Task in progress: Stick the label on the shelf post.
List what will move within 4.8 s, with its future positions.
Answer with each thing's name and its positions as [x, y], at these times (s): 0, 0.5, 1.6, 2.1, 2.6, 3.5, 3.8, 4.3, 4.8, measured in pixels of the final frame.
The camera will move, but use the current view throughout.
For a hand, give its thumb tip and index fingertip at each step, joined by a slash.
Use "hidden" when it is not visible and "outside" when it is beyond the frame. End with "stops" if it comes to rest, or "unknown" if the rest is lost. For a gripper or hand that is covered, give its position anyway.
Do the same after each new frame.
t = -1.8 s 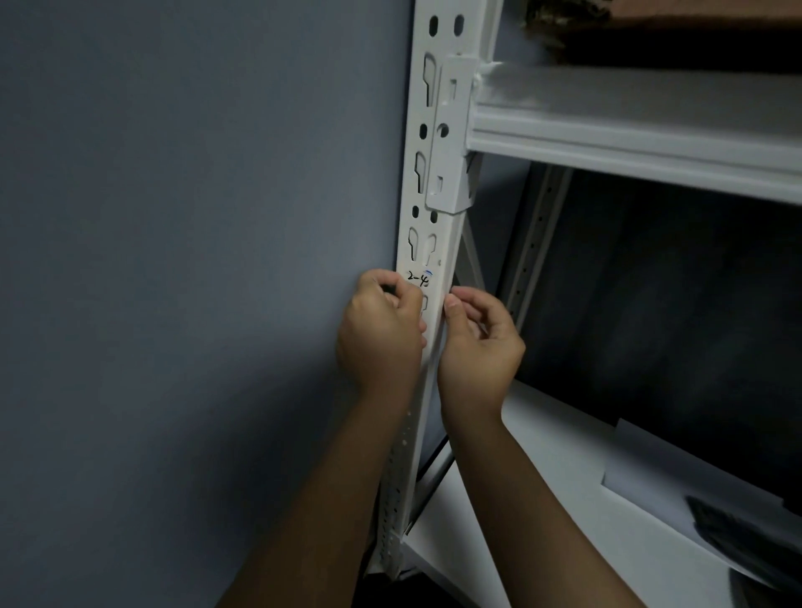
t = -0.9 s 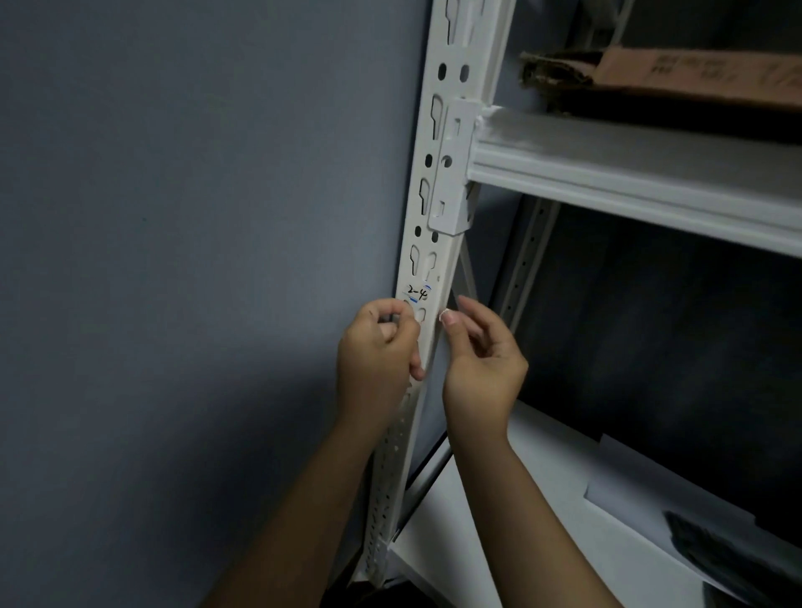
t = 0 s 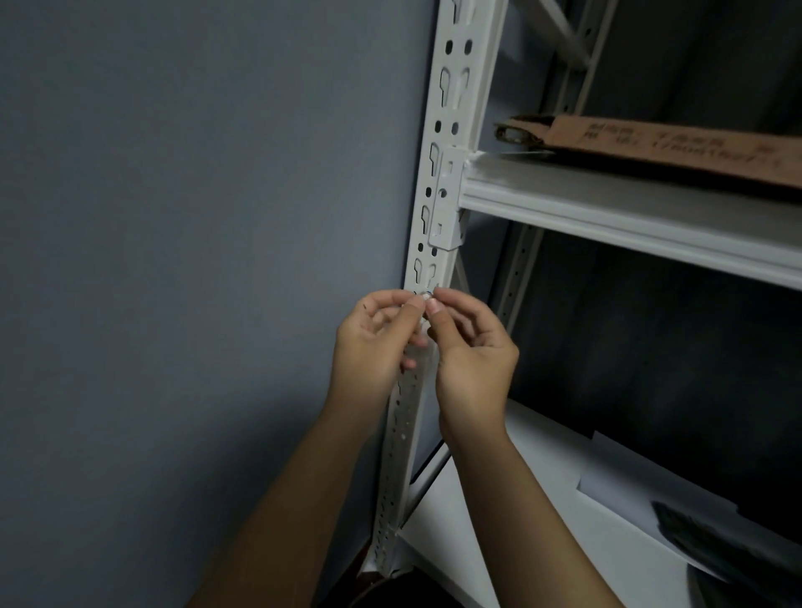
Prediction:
small white and blue label scrap: [426, 300] [426, 302] [426, 307] [432, 335] [411, 332] hidden hidden hidden hidden
left hand: [420, 299]/[419, 299] [419, 299]/[422, 295] [421, 307]/[432, 306] [427, 328]/[426, 328] [405, 324]/[414, 328] [423, 301]/[424, 290] stops
right hand: [431, 305]/[434, 294] [436, 306]/[430, 291] [431, 311]/[422, 305] [434, 332]/[421, 336] [411, 343]/[409, 329] [448, 292]/[445, 290] stops

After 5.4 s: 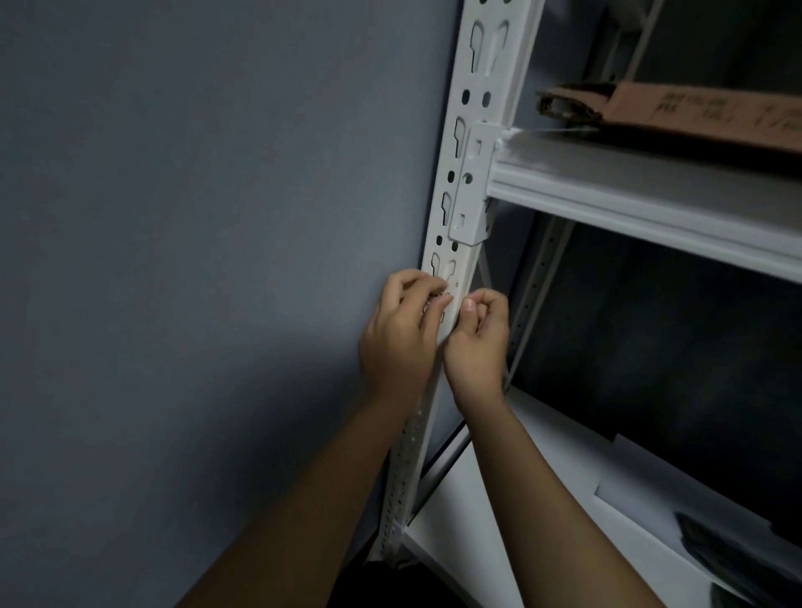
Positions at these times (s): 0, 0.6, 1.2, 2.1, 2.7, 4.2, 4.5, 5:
small white and blue label scrap: hidden hidden hidden hidden hidden [453, 365] [450, 369] [465, 337]
left hand: [443, 295]/[442, 287] [441, 299]/[444, 297] [439, 298]/[438, 292] [441, 290]/[432, 301] [427, 307]/[430, 308] [445, 359]/[461, 362] [444, 365]/[457, 374] [418, 319]/[425, 323]
right hand: [471, 298]/[465, 298] [471, 300]/[463, 302] [469, 303]/[461, 303] [469, 305]/[462, 306] [463, 309]/[457, 305] [452, 370]/[451, 359] [454, 376]/[450, 360] [468, 337]/[461, 334]

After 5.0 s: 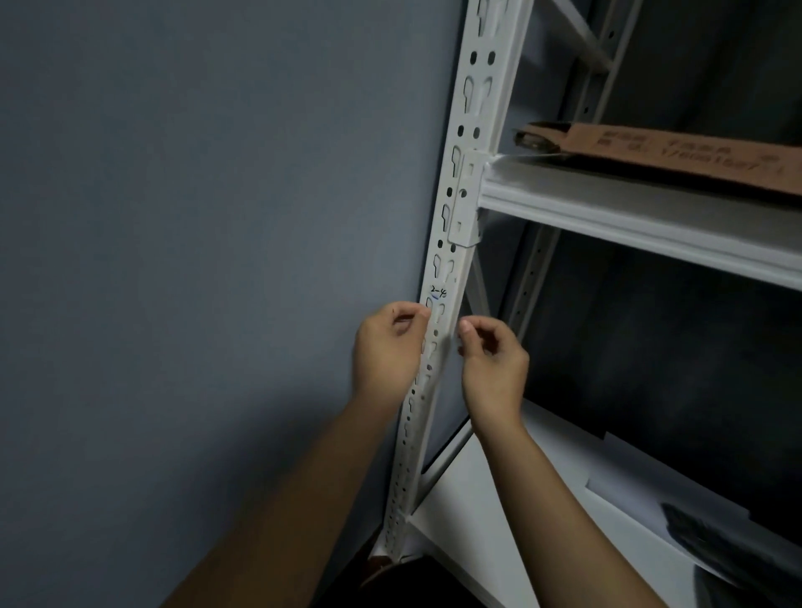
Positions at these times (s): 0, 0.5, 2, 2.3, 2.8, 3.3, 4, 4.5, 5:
small white and blue label scrap: [462, 321] [464, 284] stops
left hand: [424, 307]/[429, 309] [429, 295]/[426, 281] [431, 296]/[431, 290] [421, 301]/[431, 291] [411, 309]/[427, 288] [407, 313]/[422, 286] [406, 314]/[425, 286] [405, 316]/[424, 286] [421, 301]/[430, 288]
right hand: [464, 322]/[459, 318] [459, 291]/[465, 281] [452, 296]/[462, 287] [441, 292]/[462, 284] [436, 291]/[462, 280] [436, 284]/[464, 280] [440, 286]/[463, 281] [439, 285]/[463, 281] [458, 306]/[463, 287]

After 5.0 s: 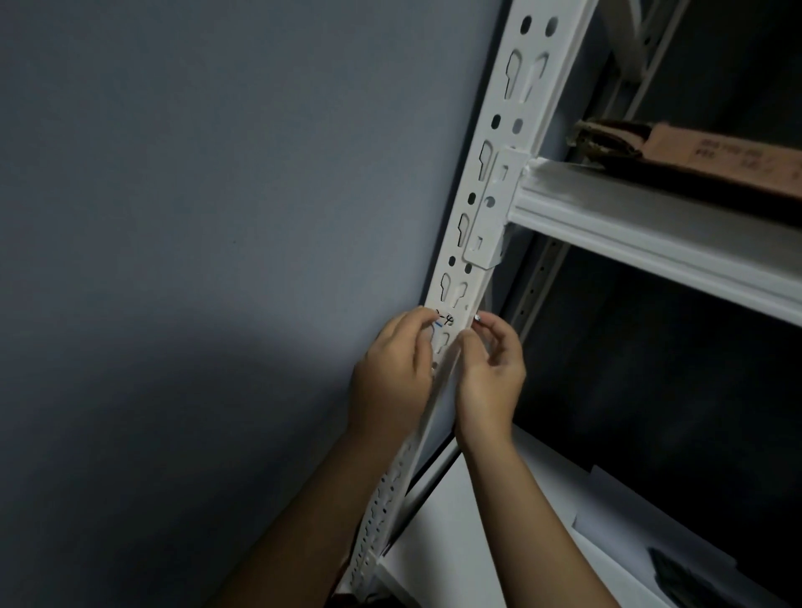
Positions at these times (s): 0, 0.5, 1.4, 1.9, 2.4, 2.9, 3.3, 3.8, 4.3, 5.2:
small white and blue label scrap: [476, 317] [476, 322] [475, 319] [474, 322] [475, 324] [475, 326] [474, 326] [475, 327] [459, 354] [445, 354]
left hand: [423, 329]/[434, 313] [442, 321]/[439, 315] [441, 316]/[439, 318] [441, 316]/[440, 319] [444, 320]/[442, 314] [446, 316]/[438, 320] [446, 313]/[433, 319] [452, 328]/[438, 333] [437, 352]/[442, 352] [436, 354]/[444, 360]
right hand: [465, 337]/[473, 314] [460, 338]/[472, 316] [456, 340]/[471, 317] [454, 344]/[470, 318] [460, 346]/[471, 320] [459, 347]/[470, 320] [459, 345]/[468, 319] [461, 351]/[468, 322] [464, 359]/[459, 350] [442, 366]/[442, 350]

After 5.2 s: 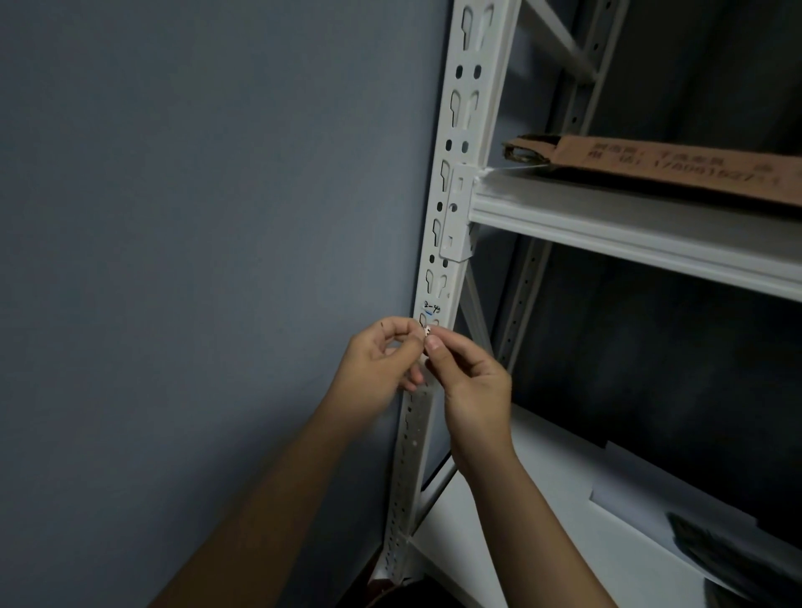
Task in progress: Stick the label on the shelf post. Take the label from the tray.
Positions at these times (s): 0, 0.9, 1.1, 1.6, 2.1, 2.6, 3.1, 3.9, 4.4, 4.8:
small white and blue label scrap: [427, 331] [442, 332] [455, 321] outside outside outside hidden hidden hidden hidden
left hand: [422, 332]/[427, 336] [439, 327]/[448, 330] [455, 317]/[468, 322] outside outside outside outside [403, 314]/[413, 304] [421, 330]/[419, 302] [425, 320]/[421, 307]
right hand: [426, 341]/[424, 327] [443, 340]/[441, 325] [459, 331]/[457, 314] outside outside outside outside [458, 332]/[465, 309] [444, 319]/[448, 293] [443, 321]/[455, 292]

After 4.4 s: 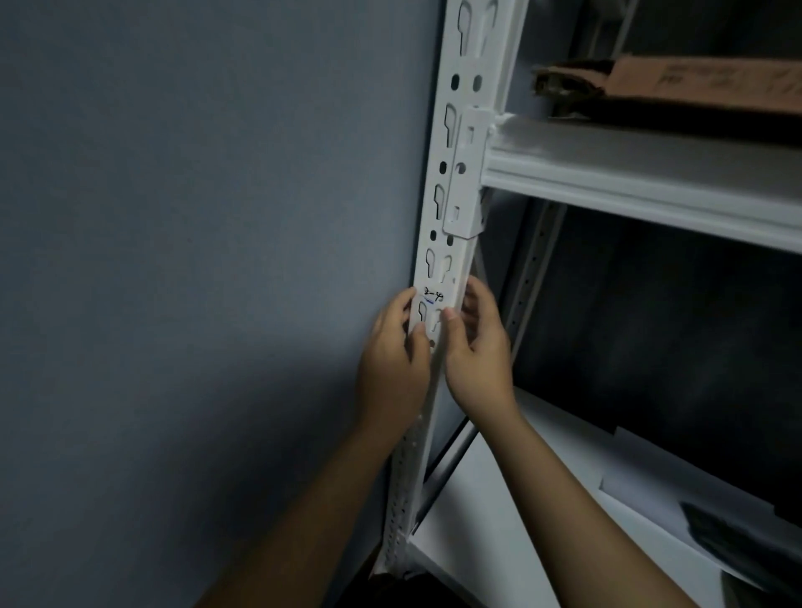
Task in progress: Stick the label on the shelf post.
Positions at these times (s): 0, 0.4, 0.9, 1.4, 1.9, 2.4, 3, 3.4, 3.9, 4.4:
left hand: [420, 322]/[417, 288] [425, 310]/[420, 295] [423, 323]/[440, 323] [426, 336]/[426, 291] [430, 328]/[444, 311] [421, 333]/[425, 295] [417, 323]/[421, 292] [422, 321]/[424, 291] [416, 305]/[413, 293] [415, 294]/[416, 295]

